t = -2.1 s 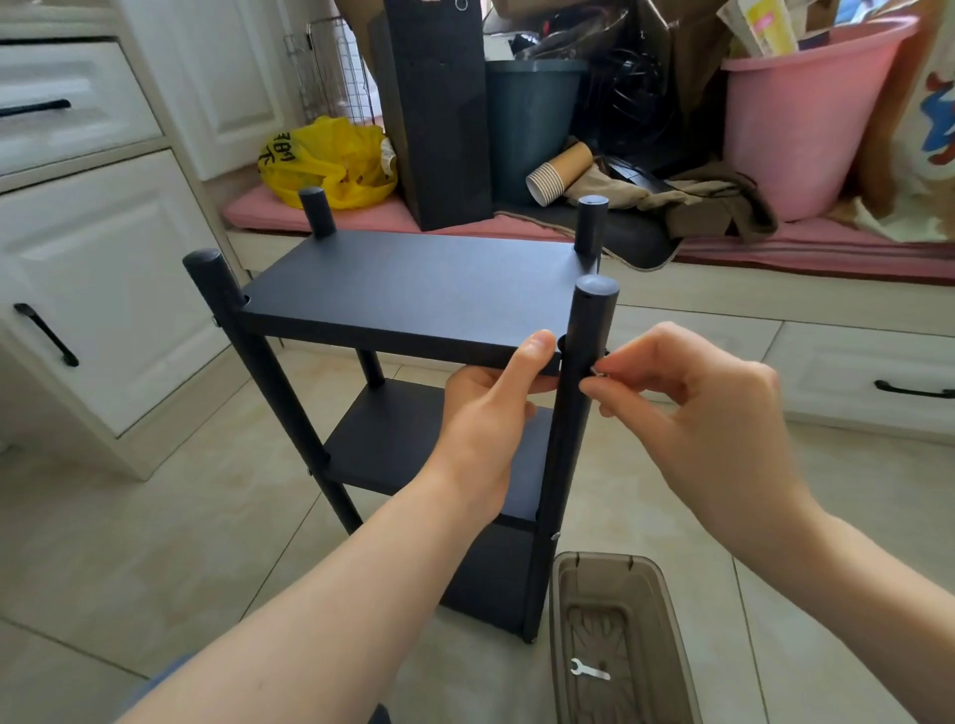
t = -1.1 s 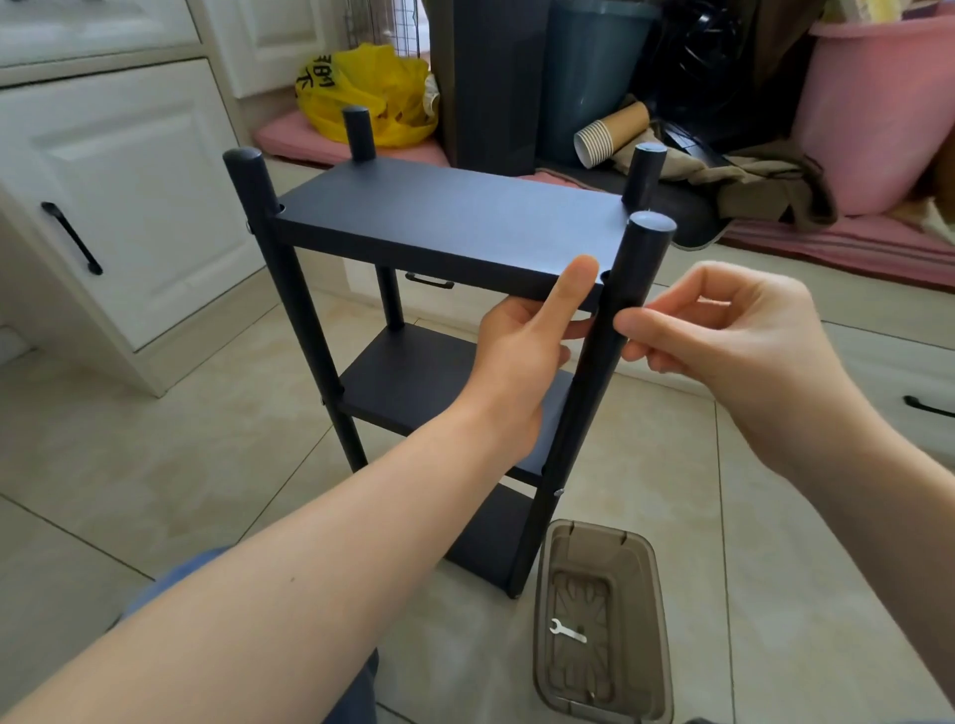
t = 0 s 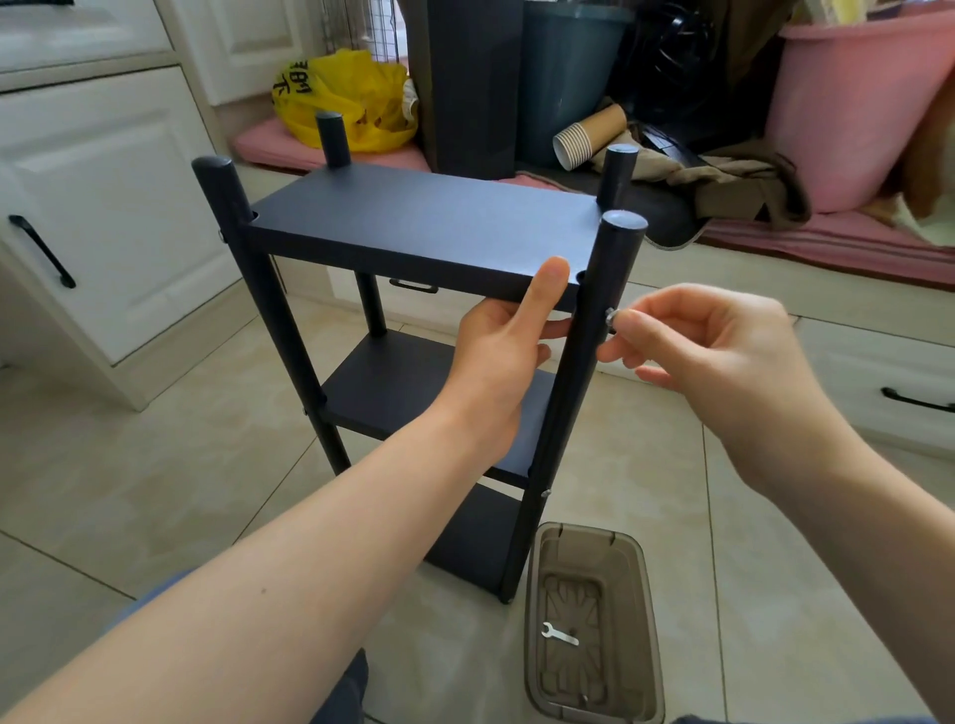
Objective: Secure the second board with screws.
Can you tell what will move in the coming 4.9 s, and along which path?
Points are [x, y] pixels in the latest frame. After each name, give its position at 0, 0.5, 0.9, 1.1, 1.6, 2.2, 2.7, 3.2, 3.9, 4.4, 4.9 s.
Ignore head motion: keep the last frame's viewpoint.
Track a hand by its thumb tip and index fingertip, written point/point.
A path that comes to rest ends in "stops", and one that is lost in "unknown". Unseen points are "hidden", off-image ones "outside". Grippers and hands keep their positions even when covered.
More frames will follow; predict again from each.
black three-tier shelf rack: [421, 381] [417, 372] [424, 365] [425, 363] [424, 362] [421, 361] [428, 364] [425, 365] [465, 409] [483, 417] [513, 410]
left hand: [560, 263]/[584, 296] [579, 306]/[582, 301] [572, 297]/[588, 296] [571, 292]/[587, 292] [571, 289]/[585, 288] [574, 295]/[575, 297] [615, 321]/[579, 252] [617, 307]/[600, 242] [611, 309]/[584, 247] [617, 314]/[588, 267] [614, 304]/[588, 271]
right hand: [616, 312]/[612, 325] [608, 318]/[614, 327] [615, 317]/[627, 330] [612, 312]/[626, 326] [601, 307]/[616, 315] [602, 314]/[586, 251] [613, 316]/[589, 263] [590, 259]/[555, 283] [635, 421]/[612, 427] [598, 630]/[597, 636] [588, 675]/[585, 661]

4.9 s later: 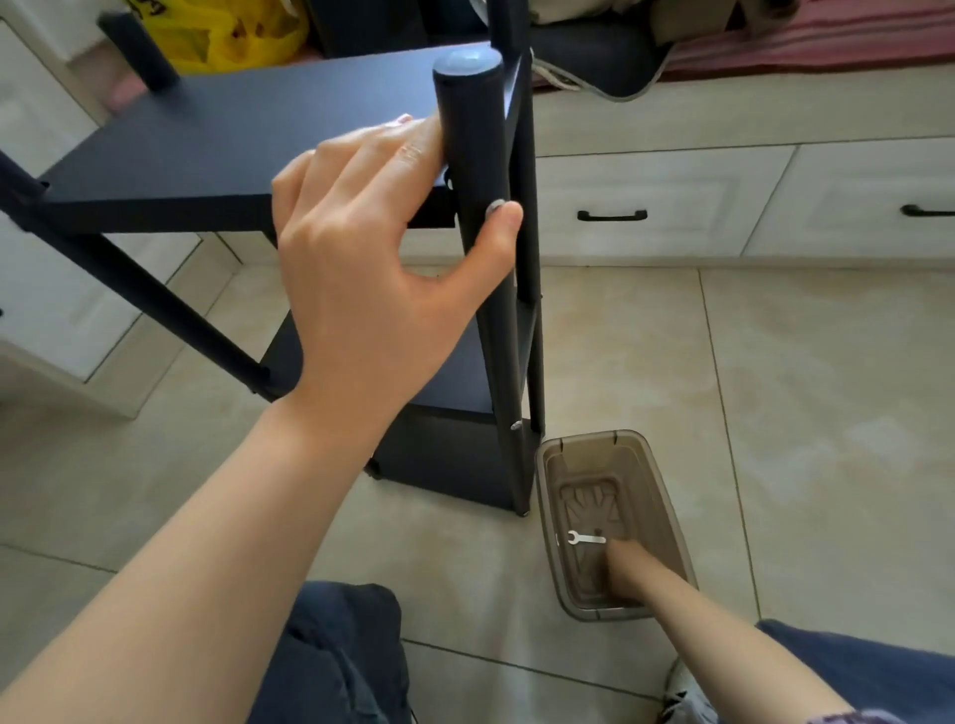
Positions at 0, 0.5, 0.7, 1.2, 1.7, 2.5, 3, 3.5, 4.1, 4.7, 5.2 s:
black three-tier shelf rack: [410, 351] [436, 345] [432, 353] [448, 323] [405, 318] [203, 298] [66, 343] [45, 364] [277, 367] [323, 378] [332, 371]
small silver screw: [495, 207] [485, 199] [481, 195] [489, 191] hidden hidden hidden hidden [130, 405] [229, 459] [228, 460]
translucent brown plastic bin: [612, 524] [623, 525] [621, 525] [669, 475] [644, 456] stops
left hand: [497, 180]/[464, 144] [490, 170]/[466, 148] [489, 162]/[464, 123] [505, 175]/[494, 104] [508, 187]/[511, 118] [161, 15]/outside outside outside [106, 412]/[128, 392] [219, 467]/[214, 449] [229, 458]/[224, 462]
right hand: [611, 568]/[608, 555] [617, 554]/[611, 548] [608, 520]/[599, 490] [651, 451]/[660, 417] [599, 334]/[606, 328] [336, 230]/[351, 227] [171, 342]/[159, 334] [150, 337]/[143, 333] [326, 385]/[321, 381] [337, 408]/[337, 404] [214, 353]/[216, 349]

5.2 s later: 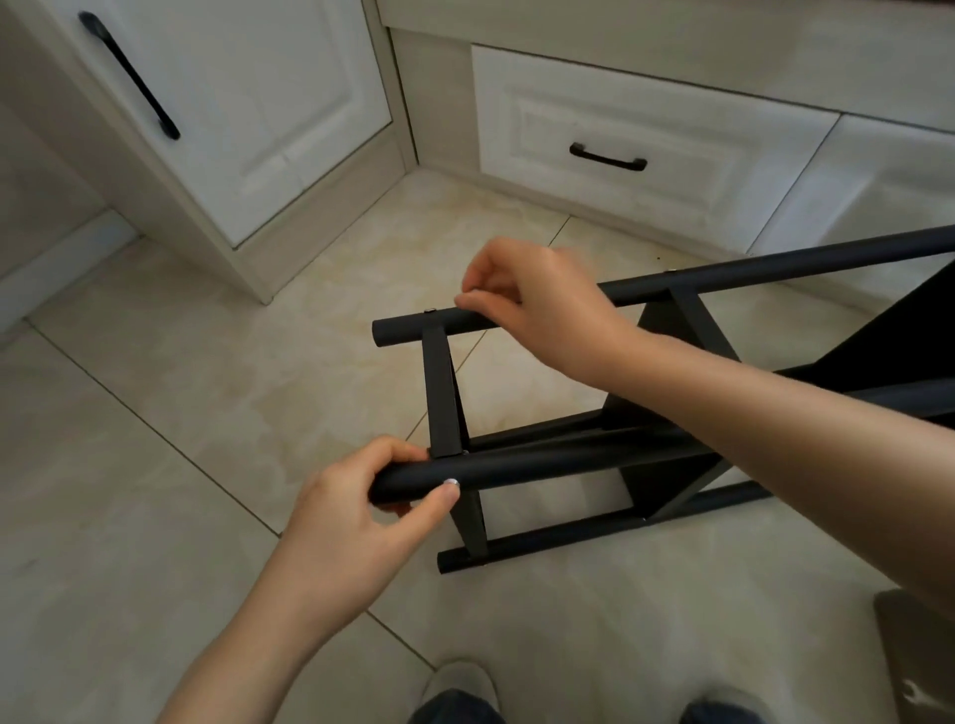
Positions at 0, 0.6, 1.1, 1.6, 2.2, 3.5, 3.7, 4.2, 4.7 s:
black three-tier shelf rack: [671, 411] [649, 384] [648, 402] [638, 402] [644, 412] [647, 418] [647, 419] [644, 416] [648, 411]
small silver screw: [451, 484] [454, 492] [452, 526] [474, 552] [460, 541] stops
left hand: [458, 487]/[440, 480] [464, 498]/[430, 490] [457, 530]/[411, 522] [474, 558]/[442, 537] [460, 529]/[428, 494] [467, 514]/[457, 440] [467, 511]/[461, 451] stops
right hand: [460, 295]/[465, 291] [420, 287]/[429, 287] [415, 310]/[431, 307] [413, 332]/[430, 329] [419, 329]/[438, 324] [455, 347]/[464, 344] [491, 419]/[487, 419] [497, 444]/[488, 443] [464, 485]/[460, 485]

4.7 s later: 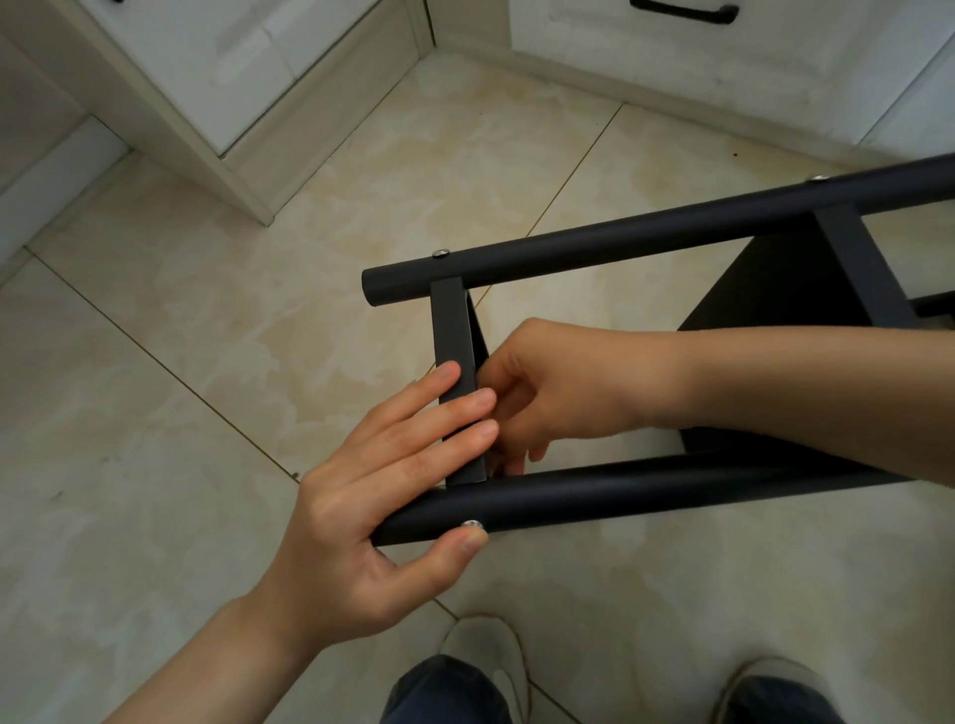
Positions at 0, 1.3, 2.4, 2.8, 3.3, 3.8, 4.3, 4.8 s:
right hand: [484, 447]/[477, 449] [479, 469]/[464, 479] [475, 477]/[494, 484] [470, 475]/[486, 489] [493, 479]/[494, 485] [488, 482]/[491, 488] [476, 479]/[485, 487] [478, 477]/[497, 479]

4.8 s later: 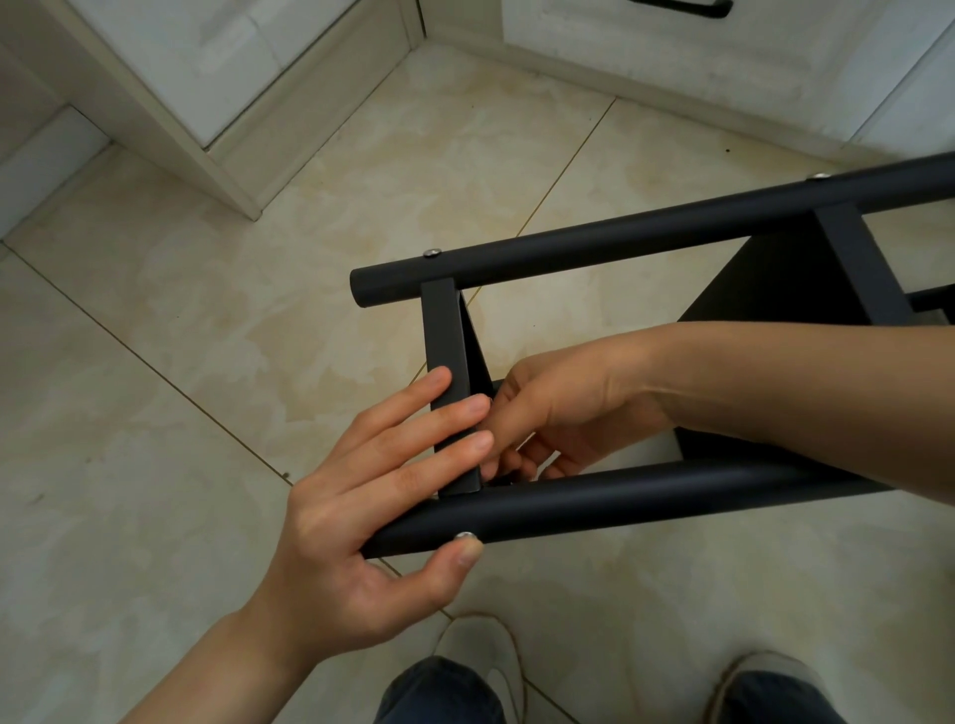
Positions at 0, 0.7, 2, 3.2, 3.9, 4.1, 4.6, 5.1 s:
black three-tier shelf rack: [754, 355] [752, 353] [764, 354] [758, 348] [828, 364] [852, 368] outside hidden
small silver screw: [464, 536] [465, 536] [472, 533] [467, 528] [485, 540] [491, 544] hidden hidden
left hand: [482, 498]/[474, 422] [485, 497]/[472, 422] [486, 502]/[484, 424] [483, 499]/[466, 424] [474, 512]/[449, 396] [475, 494]/[421, 361] [439, 295]/[354, 190] unknown
right hand: [473, 478]/[492, 480] [478, 485]/[486, 497] [468, 477]/[503, 491] [472, 462]/[494, 480] [610, 453]/[589, 428] [680, 434]/[639, 381] [811, 320]/[746, 264] unknown

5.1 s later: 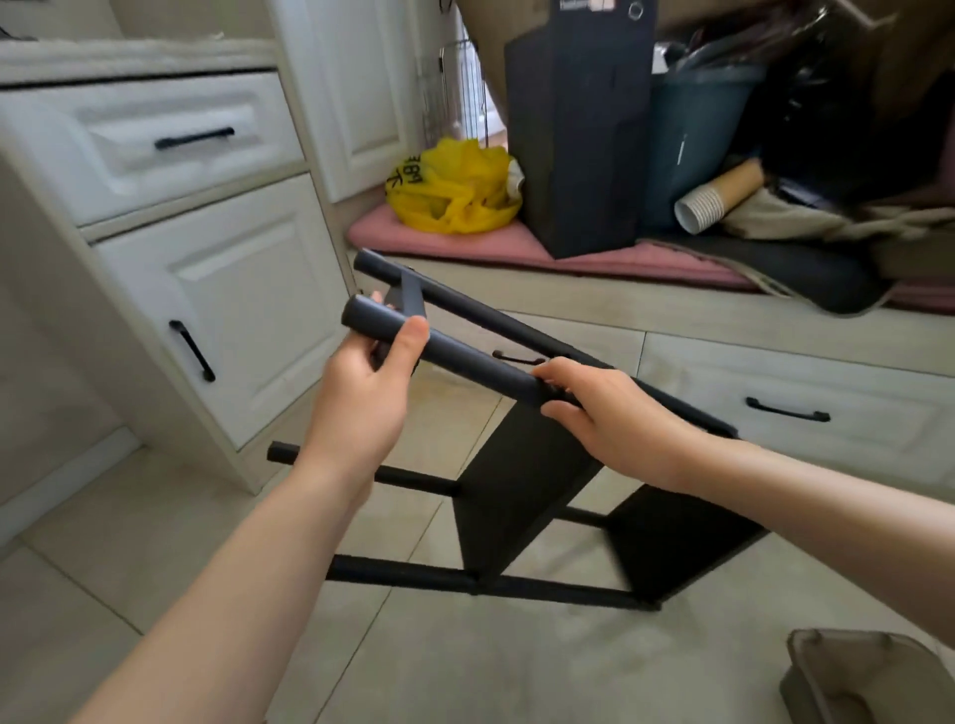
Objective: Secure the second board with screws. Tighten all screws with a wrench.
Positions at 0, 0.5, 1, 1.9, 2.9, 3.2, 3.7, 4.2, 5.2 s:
black three-tier shelf rack: [522, 470] [535, 489] [770, 690] [789, 653] [812, 611] [752, 592] [807, 619] [780, 602] [788, 596]
translucent brown plastic bin: [868, 687] [868, 687] [868, 687] [868, 687] [868, 687] [868, 687] [868, 687] [868, 687] outside
left hand: [416, 317]/[407, 306] [607, 224]/[575, 226] [842, 416]/[795, 389] [707, 375]/[692, 305] [722, 463]/[710, 384] [905, 606]/[852, 568] [908, 580]/[899, 583] [892, 542]/[885, 500] [884, 519]/[867, 486]
right hand: [541, 403]/[521, 375] [626, 431]/[615, 399] [821, 508]/[809, 492] [894, 510]/[896, 485] [949, 419]/[928, 363] [932, 388]/[897, 357] [942, 357]/[926, 333] [901, 349]/[855, 303] outside

